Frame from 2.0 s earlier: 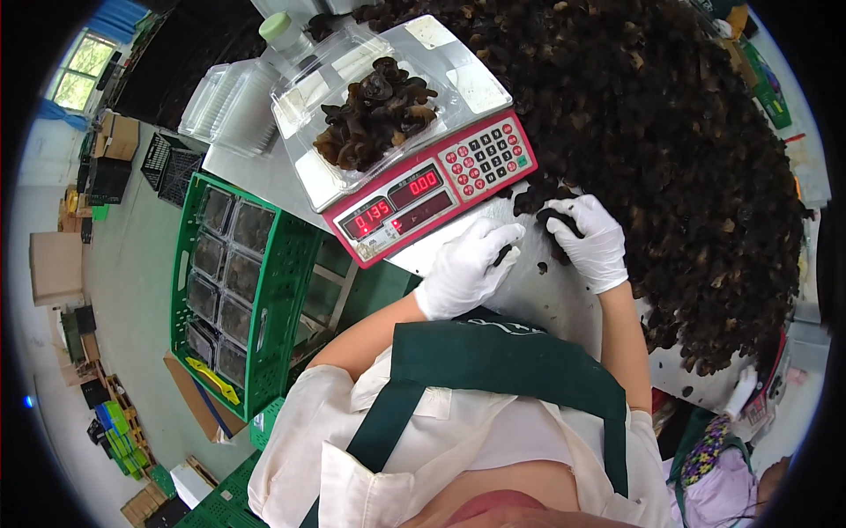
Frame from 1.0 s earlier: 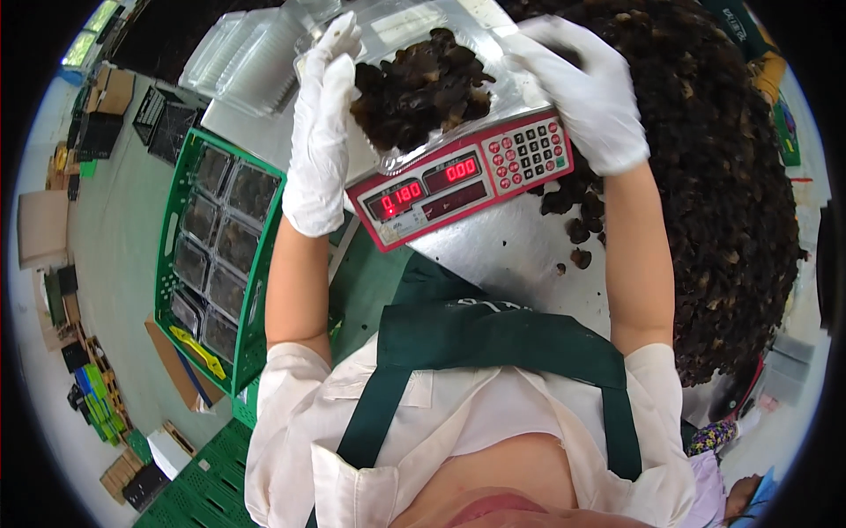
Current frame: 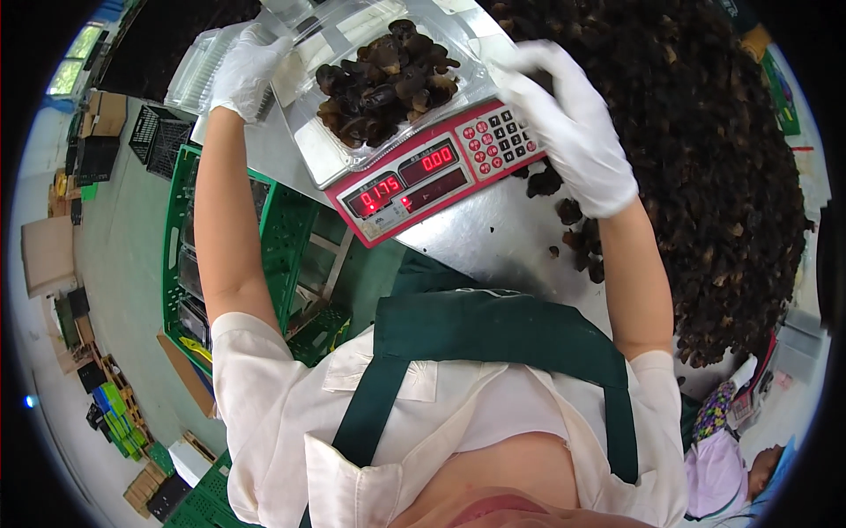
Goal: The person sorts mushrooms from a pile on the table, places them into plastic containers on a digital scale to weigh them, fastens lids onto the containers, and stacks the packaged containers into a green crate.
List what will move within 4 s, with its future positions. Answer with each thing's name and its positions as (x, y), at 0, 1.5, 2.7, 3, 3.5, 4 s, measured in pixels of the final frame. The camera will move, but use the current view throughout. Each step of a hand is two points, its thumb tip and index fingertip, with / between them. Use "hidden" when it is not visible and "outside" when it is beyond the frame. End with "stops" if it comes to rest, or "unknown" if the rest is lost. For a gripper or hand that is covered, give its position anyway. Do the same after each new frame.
clear plastic clamshell container: (386, 90) (396, 100) (393, 135) (319, 224) (322, 203) (349, 119)
left hand: (289, 37)/(265, 35) (336, 171)/(314, 110) (329, 243)/(292, 171) (208, 296)/(217, 234) (210, 273)/(215, 216) (325, 192)/(264, 138)
right hand: (506, 78)/(499, 67) (481, 105)/(470, 110) (467, 155)/(453, 144) (357, 231)/(357, 202) (363, 205)/(363, 187) (363, 171)/(329, 109)

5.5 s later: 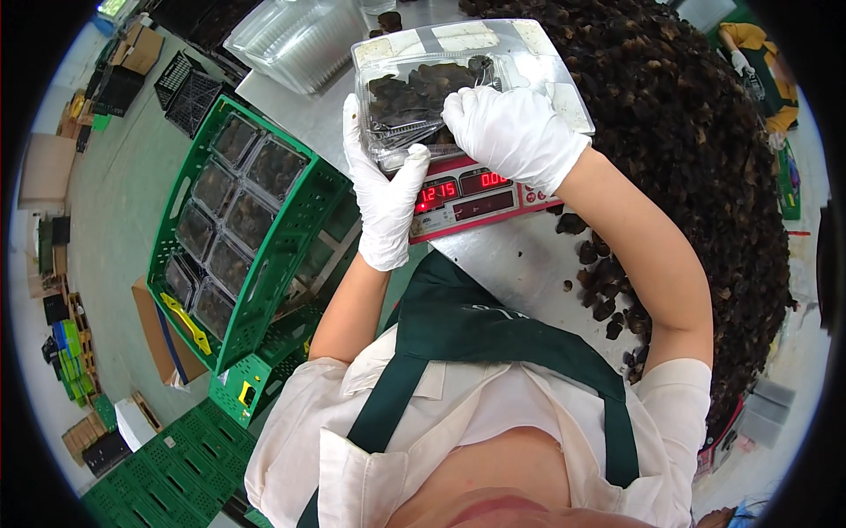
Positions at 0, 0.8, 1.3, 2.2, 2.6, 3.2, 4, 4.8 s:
clear plastic clamshell container: (430, 106) (443, 95) (435, 90) (435, 90) (435, 90) (435, 90) (434, 97) (298, 163)
left hand: (428, 148)/(352, 101) (436, 118)/(427, 101) (415, 114)/(415, 90) (571, 283)/(588, 280) (549, 300)/(568, 298) (354, 22)/(340, 11) (349, 145)/(383, 103) (261, 265)/(243, 224)
right hand: (464, 123)/(461, 104) (506, 18)/outside (548, 111)/(553, 82) (627, 319)/(643, 302) (621, 310)/(626, 300) (503, 95)/(487, 69) (527, 103)/(512, 96) (396, 222)/(387, 156)

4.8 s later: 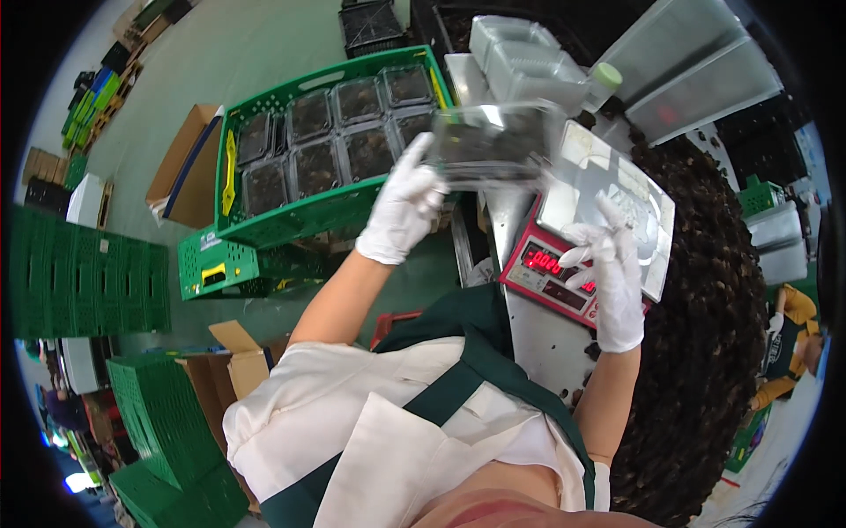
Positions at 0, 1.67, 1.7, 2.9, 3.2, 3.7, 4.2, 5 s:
clear plastic clamshell container: (492, 145) (421, 74) stops
clear plastic clamshell container: hidden (640, 218) (646, 225) (635, 209) (620, 209) (626, 199) (639, 228) (638, 227)
large handful of dark mushrooms: hidden hidden hidden (640, 364) (654, 347) (645, 199) (642, 232) (642, 232)
left hand: (431, 178)/(426, 140) (637, 283)/(657, 268) (639, 296)/(665, 281) (630, 267)/(656, 253) (613, 250)/(631, 252) (623, 247)/(635, 240) (627, 257)/(657, 256) (631, 373)/(648, 381)
right hand: (599, 236)/(600, 201) (610, 375)/(640, 367) (605, 375)/(634, 365) (675, 361)/(669, 351) (691, 344)/(683, 323) (658, 219)/(658, 202) (660, 361)/(684, 356) (602, 416)/(605, 415)

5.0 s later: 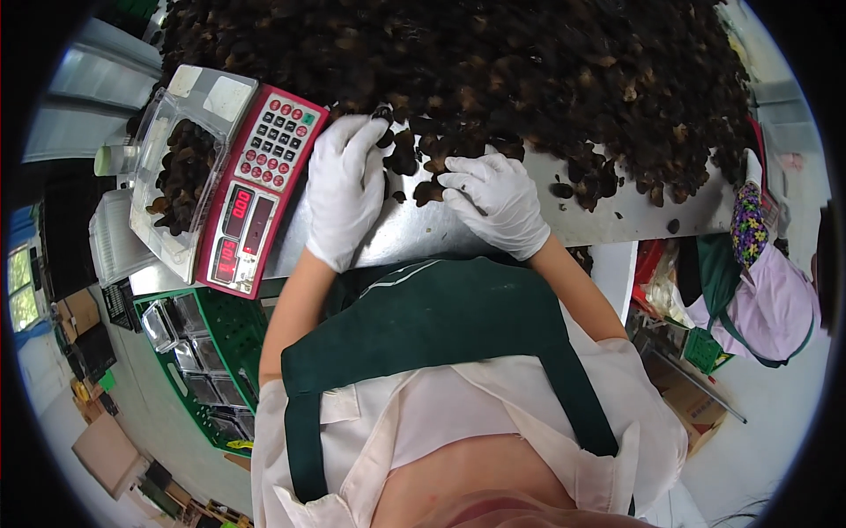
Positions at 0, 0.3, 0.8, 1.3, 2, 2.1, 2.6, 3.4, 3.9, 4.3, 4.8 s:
bunch of dark mushrooms: hidden hidden hidden hidden hidden hidden hidden hidden hidden (327, 118) (195, 238)
bunch of dark mushrooms: hidden hidden hidden hidden hidden hidden hidden hidden (471, 172) (449, 153) (290, 127)
left hand: (372, 152)/(385, 122) (408, 104)/(437, 71) (376, 165)/(396, 131) (479, 121)/(474, 109) (476, 188)/(497, 170) (407, 174)/(424, 143) (367, 212)/(374, 192) (382, 198)/(380, 178) (381, 111)/(392, 76) (315, 84)/(333, 85) (176, 206)/(178, 177)
right hand: (451, 193)/(451, 185) (476, 111)/(477, 99) (497, 73)/(488, 66) (550, 109)/(541, 103) (596, 197)/(591, 181) (518, 183)/(516, 158) (374, 174)/(353, 157) (416, 206)/(406, 151) (458, 165)/(457, 147) (436, 154)/(432, 144) (270, 113)/(271, 111)

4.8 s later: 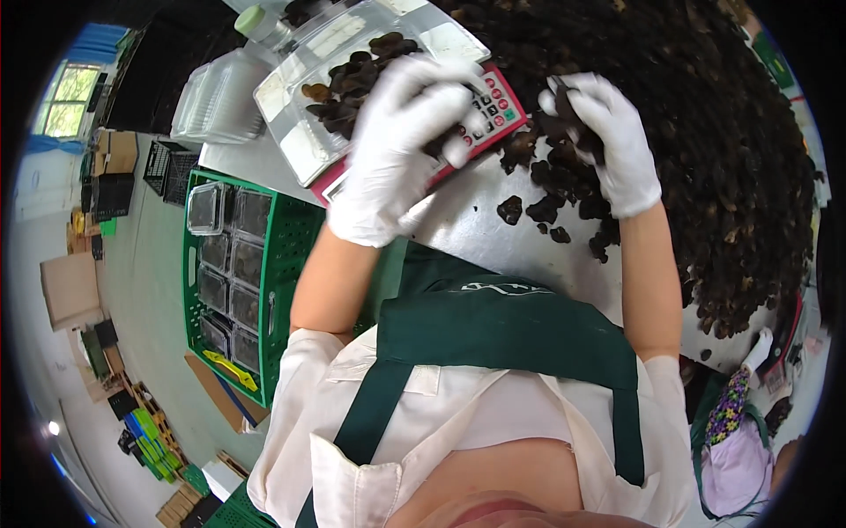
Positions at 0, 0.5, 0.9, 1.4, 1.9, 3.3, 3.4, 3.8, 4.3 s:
few dark mushroom pieces: hidden hidden hidden hidden hidden (521, 149) (512, 155) (456, 156) (308, 75)
left hand: (461, 94)/(468, 73) (272, 75)/(289, 49) (219, 78)/(236, 60) (263, 66)/(256, 47) (267, 76)/(260, 56) (520, 150)/(531, 122) (507, 159)/(521, 135) (446, 160)/(461, 130) (297, 87)/(307, 38)
right hand: (567, 96)/(553, 91) (327, 35)/(324, 38) (513, 58)/(492, 66) (533, 210)/(541, 168) (516, 163)/(516, 147) (543, 216)/(544, 193) (541, 208)/(544, 189) (555, 109)/(538, 107) (330, 67)/(326, 45)

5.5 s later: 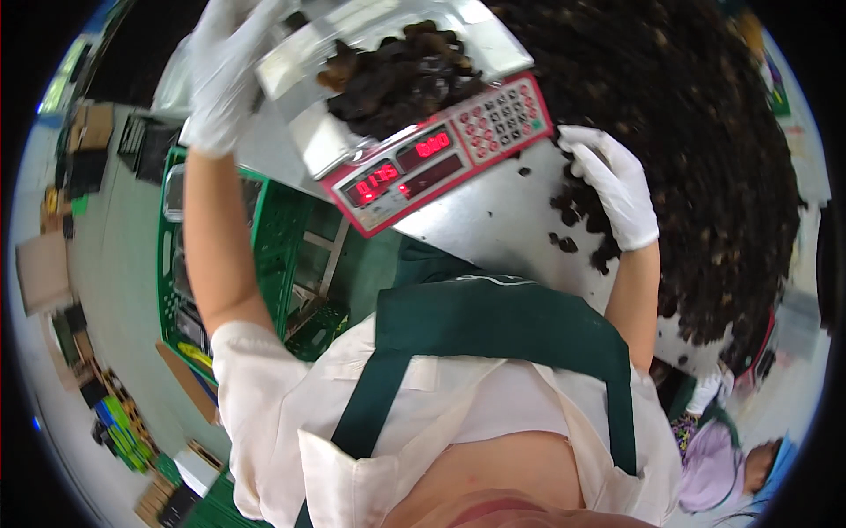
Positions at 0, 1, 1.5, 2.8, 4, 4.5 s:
clear plastic clamshell container: (400, 82) (390, 72) (389, 74) (392, 77) (225, 217) hidden
brown mushroom piece: hidden (564, 145) (542, 94) hidden hidden hidden
left hand: (263, 12)/outside (288, 15)/outside (285, 22)/outside (323, 150)/(288, 95) (177, 240)/(174, 240) (223, 57)/(220, 42)
right hand: (576, 146)/(565, 135) (569, 144)/(560, 138) (547, 89)/(543, 95) (484, 71)/(468, 86) (595, 166)/(588, 172) (683, 238)/(669, 256)

